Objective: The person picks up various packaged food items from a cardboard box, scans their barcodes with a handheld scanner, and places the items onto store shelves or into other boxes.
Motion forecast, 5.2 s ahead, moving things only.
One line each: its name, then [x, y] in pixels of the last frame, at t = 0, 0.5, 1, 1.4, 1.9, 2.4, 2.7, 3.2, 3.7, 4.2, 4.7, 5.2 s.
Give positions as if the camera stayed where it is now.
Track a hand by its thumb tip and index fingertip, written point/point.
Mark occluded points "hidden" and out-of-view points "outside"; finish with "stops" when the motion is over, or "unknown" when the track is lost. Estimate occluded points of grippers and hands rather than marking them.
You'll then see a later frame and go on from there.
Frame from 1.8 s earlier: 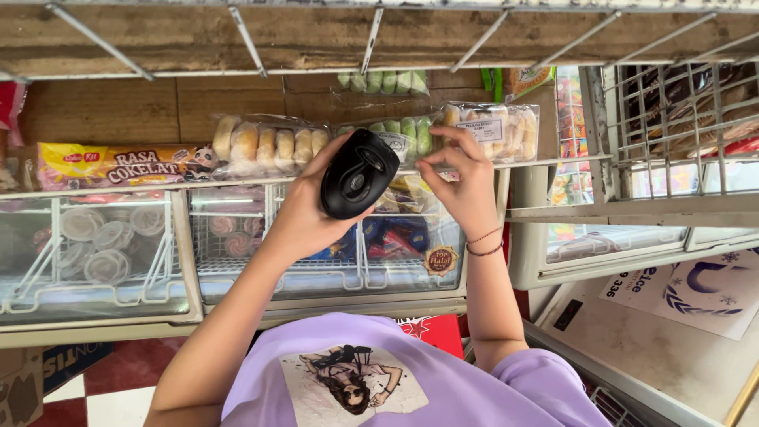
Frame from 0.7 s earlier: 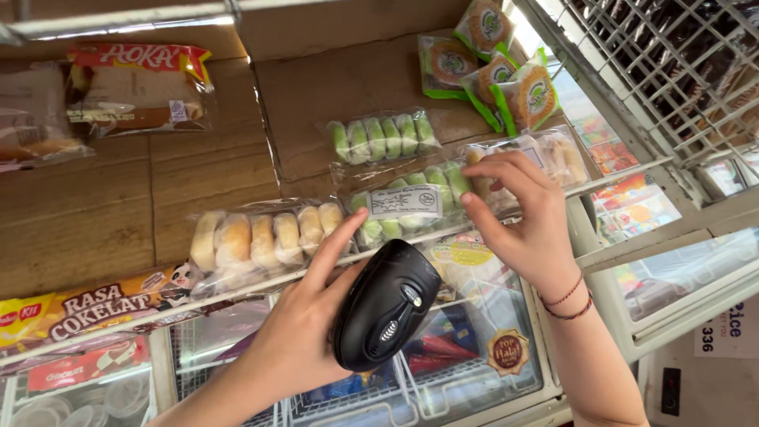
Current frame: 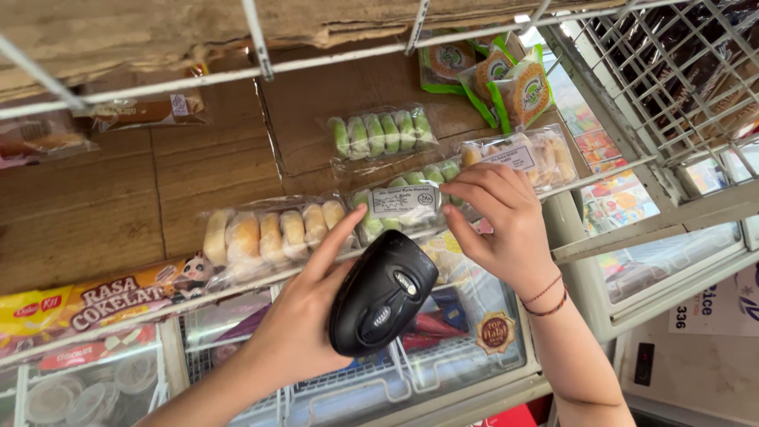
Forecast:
black handheld barcode scanner: [382, 293] [321, 352] outside outside outside [20, 423] stops
red and yellow Aoka bread pack: hidden hidden [11, 418] [11, 418] [11, 418] [11, 418] [19, 401] outside outside outside outside outside
olive green cloth: hidden hidden hidden hidden [67, 404] [67, 404] [67, 404] [67, 404] [57, 392] [48, 380] outside outside
clear labelled pack of green pastries: [403, 202] [412, 182] [412, 182] hidden hidden hidden hidden hidden hidden hidden hidden hidden
left hand: [378, 337]/[378, 260] [341, 379]/[339, 334] outside outside outside [45, 417]/[38, 406] [5, 407]/outside outside [47, 388]/[56, 381] [77, 379]/[80, 376] outside outside
right hand: [446, 207]/[447, 191] [413, 284]/[406, 271] [205, 388]/[194, 386] outside outside outside/[1, 390] [25, 386]/[25, 385] outside outside outside outside outside

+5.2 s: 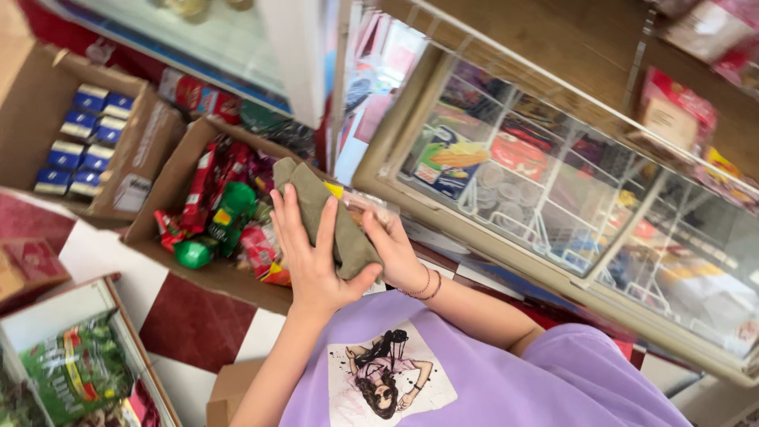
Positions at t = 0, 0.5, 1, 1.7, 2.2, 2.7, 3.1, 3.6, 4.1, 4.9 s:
red and yellow Aoka bread pack: [362, 208] [423, 168] [426, 176] [313, 216] [305, 239] [324, 221] [342, 229] [338, 232] [320, 213] [342, 194]
olive green cloth: [323, 219] [407, 181] [383, 187] [336, 266] [294, 311] [351, 277] [322, 280] [326, 274] [340, 260] [251, 258]
left hand: [381, 264]/[333, 202] [433, 198]/[405, 141] [437, 210]/[411, 161] [390, 306]/[380, 280] [315, 334]/[267, 303] [371, 335]/[375, 323] [386, 327]/[356, 306] [387, 316]/[332, 303] [392, 302]/[343, 278] [251, 251]/[235, 239]
right hand: [365, 216]/[347, 198] [464, 180]/[428, 164] [433, 171]/[394, 169] [359, 185]/[317, 210] [338, 204]/[304, 194] [332, 196]/[311, 206] [337, 242]/[306, 250] [340, 242]/[301, 248] [336, 212]/[310, 230] [353, 163]/[338, 166]

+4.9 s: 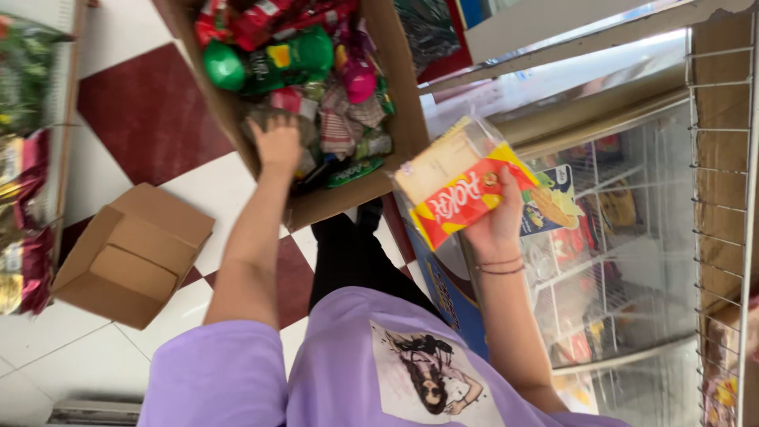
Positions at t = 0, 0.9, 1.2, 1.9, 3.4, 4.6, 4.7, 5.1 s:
red and yellow Aoka bread pack: [463, 181] [446, 178] [440, 171] hidden [483, 233] hidden hidden [452, 212]
olive green cloth: [279, 133] [271, 162] stops
red and white checked cloth: [346, 121] [348, 111] [373, 135] [483, 335] [395, 323] outside outside [445, 390]
left hand: [298, 136]/[292, 110] [337, 122]/[326, 110] [356, 192]/[356, 178] [471, 348]/[492, 316] [421, 298]/[407, 267] [517, 378]/[495, 346] [509, 373]/[503, 345] [459, 346]/[385, 262]
right hand: [507, 168]/[484, 154] [484, 172]/[468, 159] [462, 163]/[457, 152] [506, 243]/[467, 215] [516, 233]/[495, 207] [473, 284]/[447, 245] [491, 274]/[458, 239] [486, 206]/[455, 199]

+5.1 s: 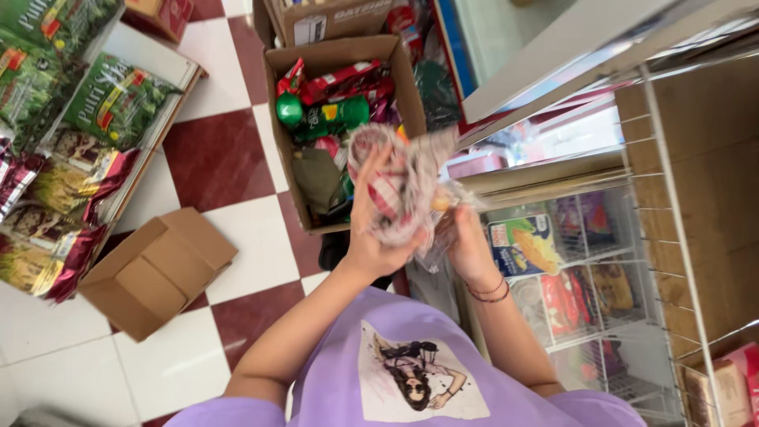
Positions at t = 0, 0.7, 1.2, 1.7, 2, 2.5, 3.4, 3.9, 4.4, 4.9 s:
black handheld barcode scanner: hidden hidden [360, 188] [357, 194] [368, 200] [415, 216] [523, 330] [522, 391] [539, 400] [541, 356]
red and yellow Aoka bread pack: [444, 208] [469, 180] [454, 201] [443, 205] [450, 215] [481, 292] [537, 368] [555, 366] [557, 380] [563, 400]
red and white checked cloth: [398, 184] [351, 143] [328, 123] stops
left hand: [422, 232]/[378, 156] [356, 187]/[354, 158] [349, 191]/[347, 188] [349, 205]/[344, 196] [366, 204]/[363, 201] [404, 251]/[422, 238] [498, 361]/[517, 302] [504, 414]/[512, 397] [518, 422]/[545, 395] [513, 365]/[527, 382]
right hand: [471, 200]/[448, 201] [502, 195]/[495, 171] [465, 213]/[465, 204] [456, 218]/[457, 209] [464, 230]/[466, 217] [493, 329]/[494, 296] [542, 398]/[574, 392] [538, 403]/[589, 399] [538, 408]/[580, 402] [550, 413]/outside

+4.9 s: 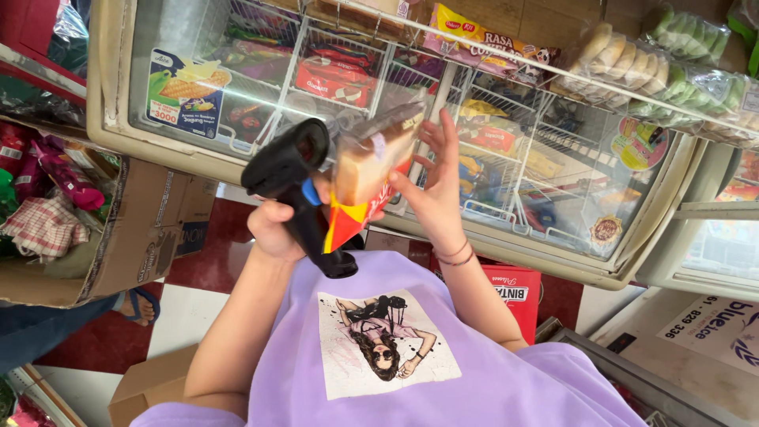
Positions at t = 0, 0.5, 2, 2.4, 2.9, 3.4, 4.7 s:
black handheld barcode scanner: [296, 184] [313, 201] [434, 180] [691, 24] outside outside outside
red and yellow Aoka bread pack: [370, 168] [386, 188] [551, 38] outside outside outside outside
left hand: [286, 223]/[322, 207] [307, 232]/[337, 192] [491, 160]/[420, 38] [664, 113]/outside [738, 32]/outside [750, 15]/outside [737, 5]/outside
right hand: [397, 175]/[439, 123] [416, 179]/[426, 149] [632, 115]/[719, 38] outside outside outside outside

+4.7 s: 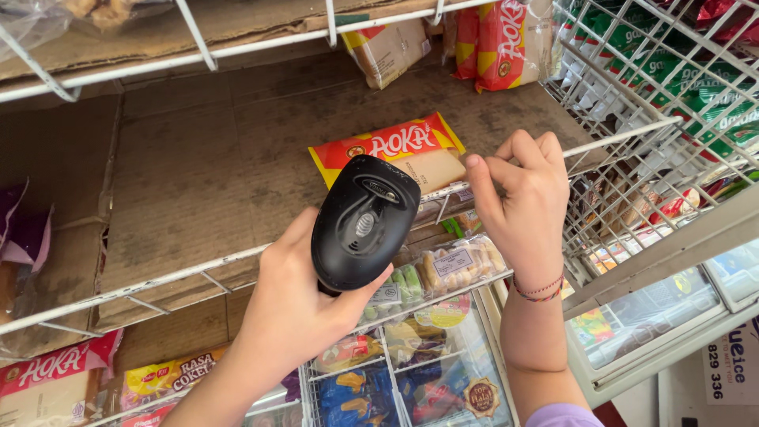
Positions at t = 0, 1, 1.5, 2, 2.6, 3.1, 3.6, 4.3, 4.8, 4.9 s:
black handheld barcode scanner: [363, 223] [288, 291] [286, 338] [321, 344] outside outside outside outside outside outside
red and yellow Aoka bread pack: [397, 154] [405, 129] [405, 129] [405, 129] hidden hidden hidden hidden hidden hidden
left hand: [383, 270]/[373, 234] [326, 322]/[308, 291] [312, 352]/[310, 352] [346, 368]/[340, 369] outside outside outside outside outside outside
right hand: [470, 159]/[478, 173] [498, 151]/[514, 131] [391, 290]/[389, 275] [369, 316]/[364, 304] [238, 426]/[231, 416] outside outside outside outside outside

